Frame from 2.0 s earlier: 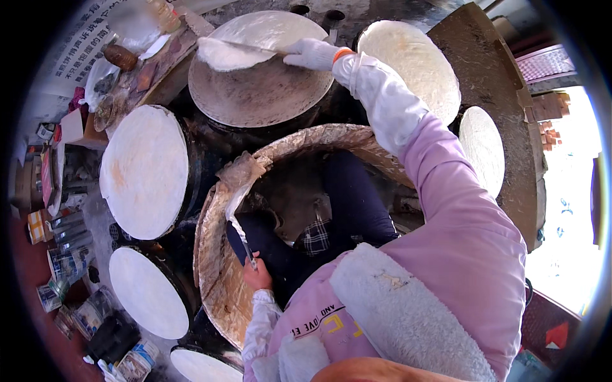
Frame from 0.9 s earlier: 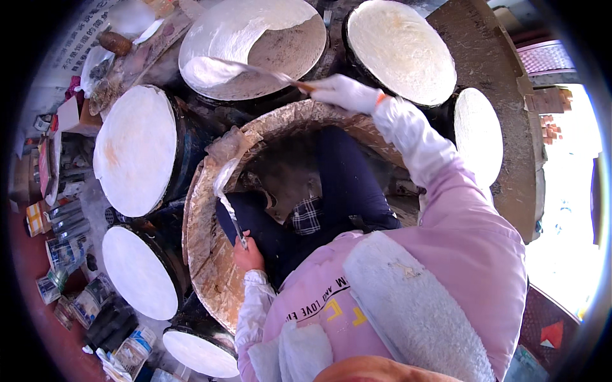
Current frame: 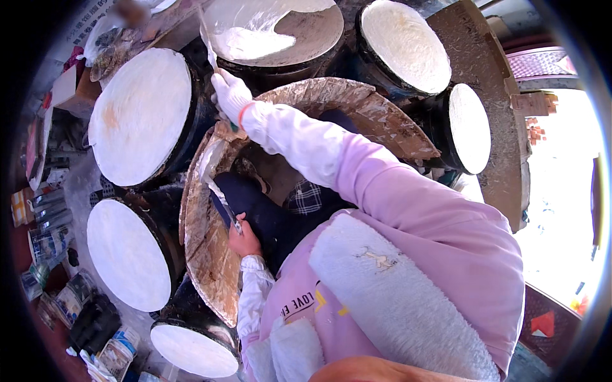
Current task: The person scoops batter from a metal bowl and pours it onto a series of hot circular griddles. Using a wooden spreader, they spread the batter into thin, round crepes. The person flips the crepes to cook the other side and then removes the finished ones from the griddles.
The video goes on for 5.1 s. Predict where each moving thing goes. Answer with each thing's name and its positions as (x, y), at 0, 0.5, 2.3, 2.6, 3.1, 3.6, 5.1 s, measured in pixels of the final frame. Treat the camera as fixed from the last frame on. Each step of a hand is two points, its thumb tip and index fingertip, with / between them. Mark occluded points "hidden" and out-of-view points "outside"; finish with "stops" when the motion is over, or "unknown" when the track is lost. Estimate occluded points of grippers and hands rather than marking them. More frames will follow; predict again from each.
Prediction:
wooden spreader with green handle: (213, 61) (273, 80) (337, 35) (334, 45) (300, 45) (313, 42) (291, 75)
metal ladle: (220, 195) (216, 195) (236, 159) (233, 156) (234, 158) (257, 92) (231, 101)
left hand: (242, 221)/(242, 215) (241, 223)/(242, 216) (251, 194)/(251, 191) (251, 196)/(251, 193) (250, 196)/(251, 193) (252, 125)/(266, 126) (209, 121)/(239, 104)
right hand: (217, 79)/(214, 72) (272, 94)/(264, 97) (348, 63)/(343, 44) (338, 71)/(338, 56) (305, 56)/(298, 47) (318, 57)/(316, 44) (319, 94)/(310, 79)

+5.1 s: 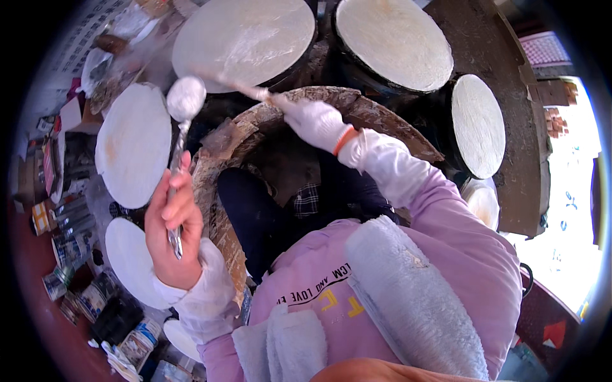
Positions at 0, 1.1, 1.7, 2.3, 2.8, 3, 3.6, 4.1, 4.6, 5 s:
wooden spreader with green handle: (260, 95) (192, 300) (188, 301) (191, 296) (219, 320) (256, 272) (314, 250) (275, 248) (240, 283) (213, 290)
metal ladle: (178, 155) (162, 281) (161, 287) (169, 284) (199, 281) (293, 216) (355, 194) (296, 185) (225, 216) (186, 225)
thin round crepe: (134, 145) (134, 145) (130, 154) (170, 158) (477, 255) (506, 275) (473, 244) (482, 245) stops
left hand: (163, 176)/(184, 157) (178, 302)/(175, 284) (171, 306)/(170, 288) (176, 296)/(178, 279) (211, 321)/(216, 290) (233, 268)/(257, 240) (309, 248)/(327, 219) (263, 234)/(280, 195) (213, 272)/(226, 232) (184, 284)/(187, 247)
right hand: (291, 110)/(282, 95) (170, 100)/(171, 98) (140, 111)/(149, 104) (228, 60)/(233, 56) (502, 284)/(502, 276) (525, 299)/(526, 293) (448, 265)/(451, 260) (454, 235)/(458, 230) (437, 64)/(440, 70) (432, 92)/(433, 116)

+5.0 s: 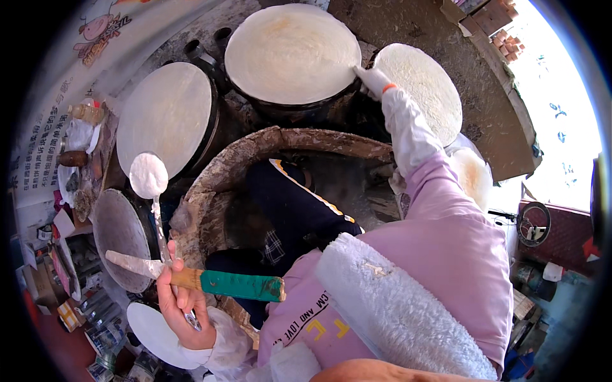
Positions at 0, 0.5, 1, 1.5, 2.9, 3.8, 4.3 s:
wooden spreader with green handle: (189, 278) (192, 303) (148, 309) (141, 229) (124, 234) (115, 206) (118, 225)
metal ladle: (160, 227) (160, 275) (143, 314) (113, 243) (215, 301) stops
left hand: (163, 272)/(166, 248) (170, 302)/(170, 281) (143, 312)/(153, 303) (126, 250)/(119, 246) (244, 311)/(242, 306) stops
right hand: (352, 66)/(362, 87) (208, 122)/(213, 130) (180, 311)/(152, 300) (146, 236)/(137, 220) (134, 238)/(133, 230) (124, 209)/(120, 201) (125, 226)/(117, 221)

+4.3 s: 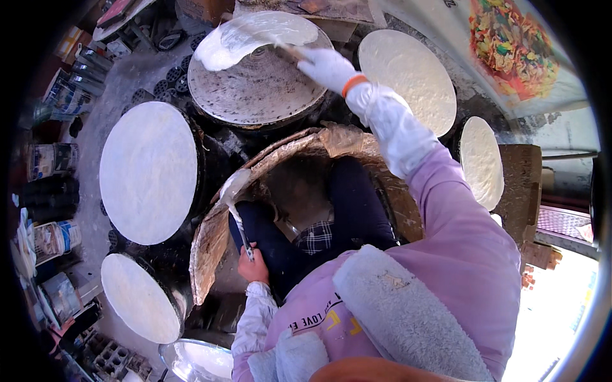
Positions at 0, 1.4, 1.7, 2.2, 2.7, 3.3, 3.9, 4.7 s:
wooden spreader with green handle: (292, 53) (304, 115) (253, 143) (227, 136) (248, 157) (327, 146) (359, 113) (341, 75)
metal ladle: (236, 216) (233, 222) (227, 226) (223, 225) (223, 222) (237, 203) stops
left hand: (254, 249)/(254, 244) (253, 253)/(253, 248) (250, 256)/(250, 251) (247, 256)/(248, 250) (248, 254)/(248, 249) (257, 240)/(257, 236) stops
right hand: (300, 64)/(294, 50) (327, 132)/(316, 118) (259, 173)/(253, 156) (229, 151)/(227, 141) (262, 180)/(256, 167) (342, 170)/(335, 153) (374, 131)/(363, 116) (345, 96)/(347, 85)

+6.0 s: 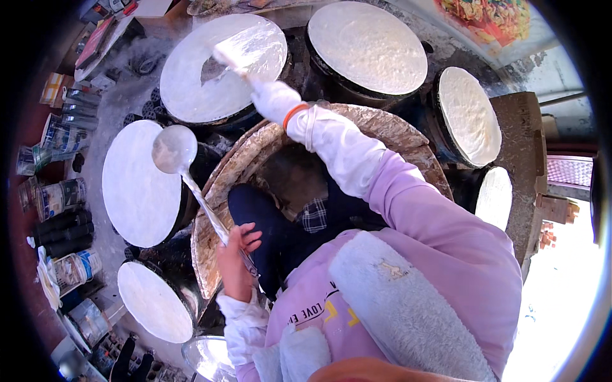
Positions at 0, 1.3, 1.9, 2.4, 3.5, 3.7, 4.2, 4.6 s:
wooden spreader with green handle: (247, 76) (264, 97) (235, 104) (313, 142) (368, 159) (355, 157) (409, 188) (432, 231)
metal ladle: (202, 201) (191, 121) (160, 143) (204, 170) (383, 106) (369, 104) (434, 140) (470, 189)
thin round crepe: (470, 117) (470, 117) (470, 117) (470, 117) (471, 115) (475, 92) (522, 230) (459, 300)
left hand: (236, 228)/(247, 228) (194, 125)/(203, 131) (156, 161)/(167, 142) (204, 206)/(214, 182) (379, 147)/(374, 133) (362, 149)/(363, 133) (419, 181)/(417, 159) (450, 222)/(447, 200)
right hand: (254, 93)/(250, 78) (277, 117)/(275, 106) (252, 115)/(245, 101) (325, 174)/(319, 154) (463, 145)/(463, 140) (497, 116)/(498, 116) (536, 277)/(537, 277) (444, 324)/(444, 325)

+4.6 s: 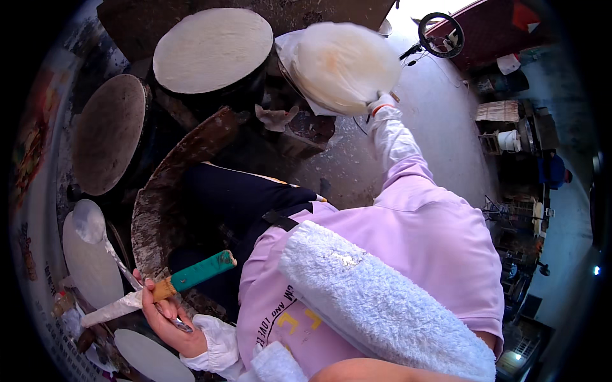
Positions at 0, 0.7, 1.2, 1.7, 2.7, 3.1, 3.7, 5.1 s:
wooden spreader with green handle: (159, 291) (161, 301) (225, 342) (333, 356) (392, 317) (380, 328) (383, 330) (403, 347)
metal ladle: (121, 264) (122, 274) (209, 349) (370, 330) (401, 305) (416, 284) (393, 277) (436, 328)
left hand: (144, 293)/(137, 276) (145, 301)/(138, 281) (213, 336)/(208, 333) (365, 327)/(358, 323) (402, 303)/(398, 303) (420, 274)/(412, 274) (398, 269)/(397, 264) (440, 322)/(430, 327)
right hand: (374, 87)/(377, 85) (349, 99)/(347, 101) (181, 285)/(181, 291) (313, 345)/(317, 347) (387, 315)/(388, 312) (362, 337)/(367, 331) (371, 342)/(375, 333) (384, 340)/(400, 349)

